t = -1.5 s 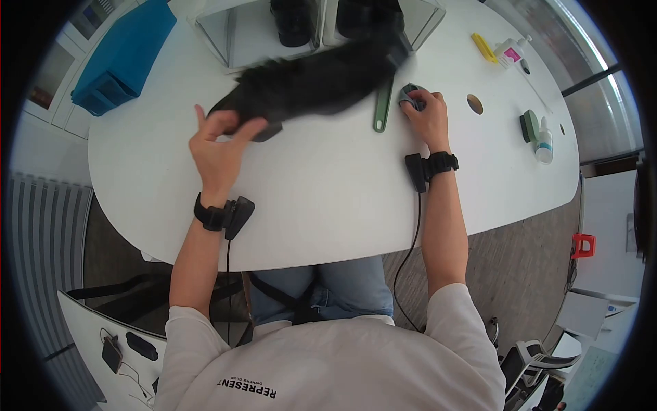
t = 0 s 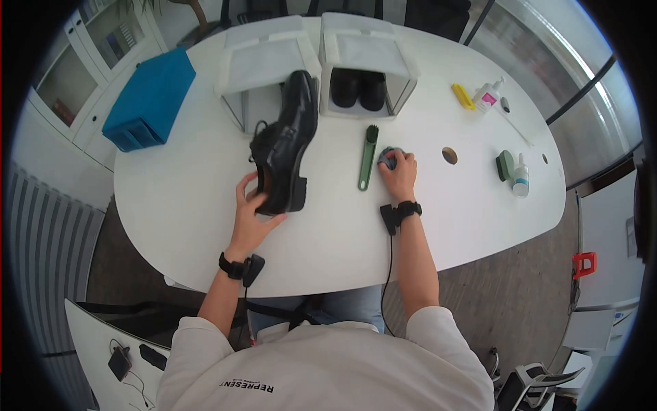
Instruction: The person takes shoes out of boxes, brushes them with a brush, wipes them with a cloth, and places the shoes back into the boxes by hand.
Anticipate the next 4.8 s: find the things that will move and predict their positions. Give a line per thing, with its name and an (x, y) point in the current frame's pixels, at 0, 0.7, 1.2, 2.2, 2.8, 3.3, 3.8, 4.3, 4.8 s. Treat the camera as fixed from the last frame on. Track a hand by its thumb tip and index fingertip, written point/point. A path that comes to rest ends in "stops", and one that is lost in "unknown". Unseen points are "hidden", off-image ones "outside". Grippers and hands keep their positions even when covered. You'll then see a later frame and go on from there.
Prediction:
black leather lace-up shoe: (286, 144) (262, 186) (285, 210) (207, 183) (218, 184) (213, 209) (214, 202) (205, 210) (201, 214)
grey-blue cloth: (388, 157) (387, 160) (272, 172) (210, 192) (231, 221) (218, 180) (229, 222) (240, 192) (250, 169)
left hand: (286, 214)/(277, 198) (230, 129)/(255, 170) (245, 139)/(265, 169) (173, 140)/(208, 168) (183, 146)/(215, 177) (171, 167)/(199, 204) (170, 192)/(204, 202) (163, 204)/(190, 212) (155, 215)/(170, 226)
right hand: (384, 164)/(390, 155) (385, 166)/(389, 158) (278, 188)/(267, 170) (214, 205)/(202, 185) (243, 246)/(223, 236) (214, 190)/(209, 174) (231, 247)/(217, 234) (237, 203)/(236, 192) (247, 173)/(249, 165)

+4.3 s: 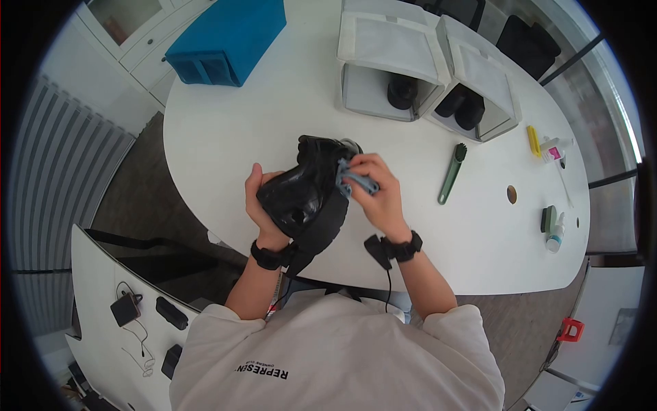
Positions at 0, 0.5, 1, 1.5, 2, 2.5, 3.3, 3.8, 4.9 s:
black leather lace-up shoe: (311, 187) (307, 192) (334, 167) (324, 187) (309, 172) (315, 187) (323, 187) (309, 174) (319, 177)
grey-blue cloth: (353, 178) (361, 154) (325, 231) (364, 147) (322, 195) (340, 145) (344, 152) (375, 149) (356, 125)
left hand: (254, 164)/(293, 185) (245, 176)/(263, 195) (279, 173)/(298, 205) (269, 174)/(282, 207) (254, 173)/(267, 200) (258, 178)/(275, 206) (264, 174)/(274, 204) (240, 164)/(260, 184) (294, 191)/(287, 199)
right hand: (345, 188)/(347, 177) (357, 157)/(360, 149) (329, 237)/(324, 224) (360, 151)/(364, 142) (324, 200)/(326, 184) (336, 150)/(337, 137) (341, 155)/(344, 146) (373, 149)/(375, 142) (352, 126)/(356, 119)

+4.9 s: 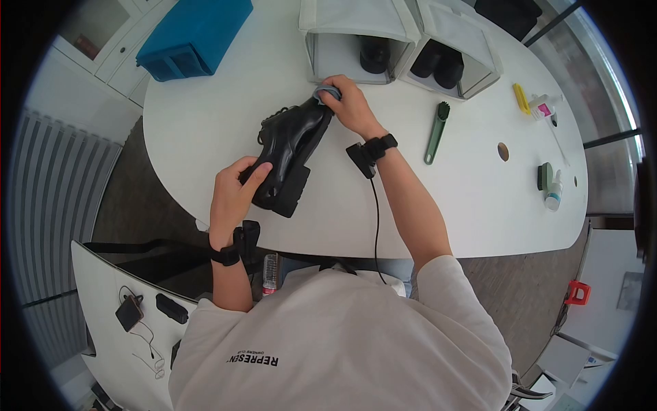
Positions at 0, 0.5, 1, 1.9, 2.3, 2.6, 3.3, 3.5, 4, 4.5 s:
black leather lace-up shoe: (292, 147) (295, 160) (309, 145) (321, 155) (325, 157) (318, 163) (316, 164) (317, 164) (346, 155) (364, 128)
grey-blue cloth: (326, 92) (308, 127) (315, 183) (332, 95) (363, 113) (355, 168) (357, 162) (369, 168) (427, 149) (419, 150)
left hand: (267, 164)/(262, 173) (290, 178)/(290, 179) (300, 205)/(296, 196) (312, 206)/(302, 189) (297, 194)/(299, 177) (272, 183)/(286, 170) (325, 175)/(303, 176) (318, 176)/(303, 172) (325, 147)/(328, 150) (304, 126)/(317, 140)
right hand: (322, 93)/(326, 86) (308, 133)/(308, 121) (317, 190)/(313, 177) (327, 103)/(327, 96) (358, 116)/(361, 107) (348, 174)/(350, 164) (355, 166)/(357, 155) (367, 182)/(368, 172) (419, 150)/(425, 143) (417, 168)/(415, 155)

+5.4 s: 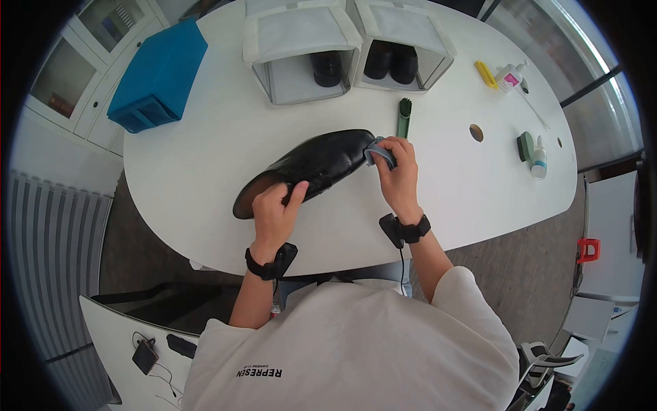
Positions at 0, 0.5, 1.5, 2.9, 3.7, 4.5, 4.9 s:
black leather lace-up shoe: (307, 167) (309, 184) (303, 209) (336, 184) (338, 171) stops
grey-blue cloth: (379, 153) (353, 175) (320, 191) (338, 162) (359, 187) (336, 148) (327, 107)
left hand: (304, 183)/(287, 202) (326, 198)/(303, 213) (327, 239)/(310, 239) (313, 156)/(319, 146) (322, 155)/(327, 147) (310, 154)/(315, 149) (311, 154)/(314, 150)
right hand: (375, 155)/(380, 147) (354, 183)/(350, 171) (320, 195)/(315, 185) (345, 170)/(337, 157) (358, 207)/(359, 199) (345, 157)/(341, 151) (330, 107)/(328, 103)

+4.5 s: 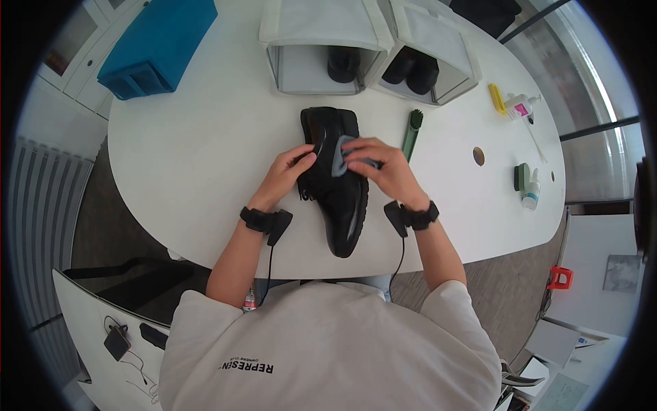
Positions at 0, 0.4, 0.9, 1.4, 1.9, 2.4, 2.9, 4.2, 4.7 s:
black leather lace-up shoe: (335, 181) (336, 178) (336, 180) (334, 199) (322, 205) (299, 189) (309, 179) (305, 159) (359, 151)
grey-blue cloth: (345, 155) (339, 106) (315, 126) (326, 170) (344, 126) (369, 174) (370, 191) (431, 186) (428, 187)
left hand: (313, 155)/(318, 150) (314, 156)/(317, 149) (314, 160)/(319, 153) (316, 173)/(324, 170) (307, 177)/(316, 179) (275, 150)/(294, 152) (279, 143)/(298, 143) (256, 219)/(251, 196) (318, 202)/(308, 184)
right hand: (353, 167)/(350, 159) (343, 107)/(341, 101) (320, 135)/(316, 129) (342, 183)/(338, 174) (355, 132)/(349, 139) (374, 147)/(368, 152) (379, 174)/(375, 176) (448, 178)/(440, 176) (444, 179)/(436, 176)

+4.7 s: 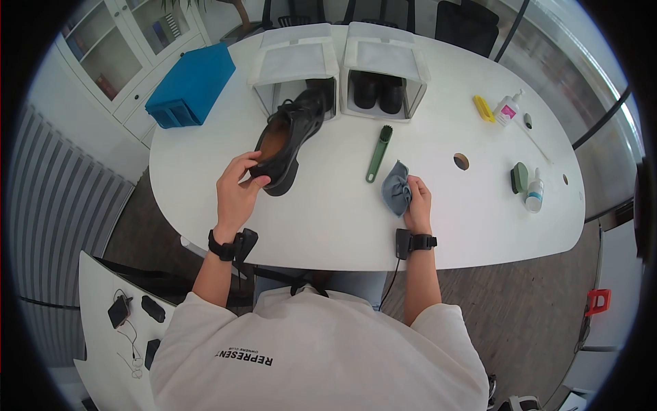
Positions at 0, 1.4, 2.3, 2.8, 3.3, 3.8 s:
black leather lace-up shoe: (288, 137) (292, 96) (294, 87) (287, 92) stops
grey-blue cloth: (396, 188) (398, 188) (393, 188) (416, 206) (446, 237) (412, 195)
left hand: (268, 177)/(260, 164) (293, 95)/(284, 89) (298, 95)/(292, 80) (236, 173)/(227, 151) (191, 205)/(183, 193) (235, 182)/(236, 175)
right hand: (411, 178)/(404, 177) (412, 178)/(405, 178) (406, 177)/(400, 179) (432, 198)/(423, 195) (460, 233)/(451, 225) (427, 187)/(420, 184)

